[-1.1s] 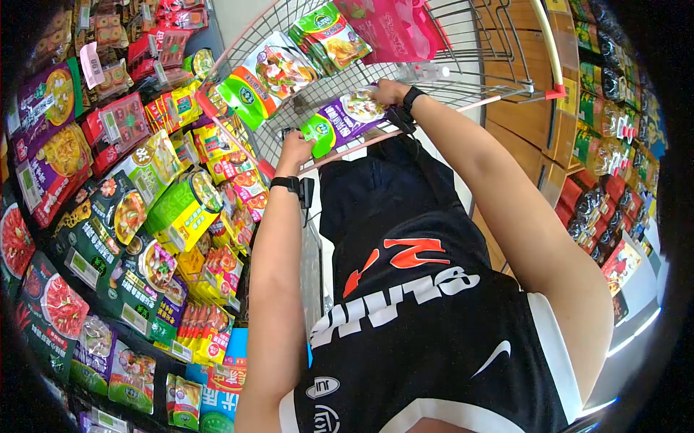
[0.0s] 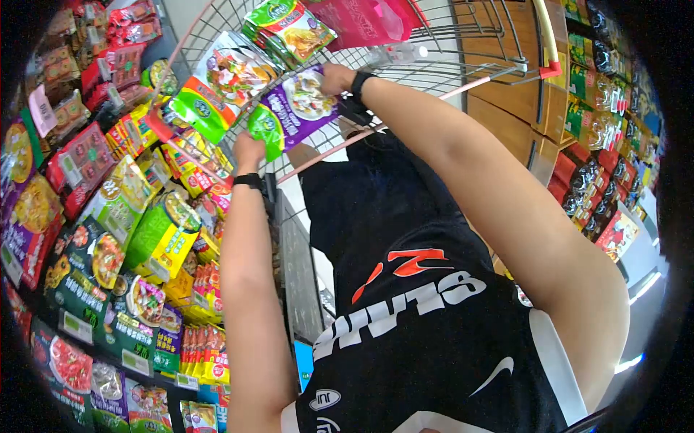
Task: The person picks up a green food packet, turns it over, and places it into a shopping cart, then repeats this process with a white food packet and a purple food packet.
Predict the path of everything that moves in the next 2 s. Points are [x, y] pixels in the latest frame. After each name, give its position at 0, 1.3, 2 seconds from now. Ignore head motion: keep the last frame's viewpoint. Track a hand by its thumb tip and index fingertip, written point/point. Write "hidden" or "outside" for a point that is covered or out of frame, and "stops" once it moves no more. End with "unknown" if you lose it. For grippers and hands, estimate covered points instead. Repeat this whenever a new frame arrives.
purple and green food packet: [293, 109] [286, 115] [281, 130]
left hand: [258, 140]/[255, 137] [259, 121]/[257, 133] [284, 168]/[280, 162]
right hand: [324, 89]/[327, 81] [289, 87]/[304, 84] [338, 104]/[344, 98]

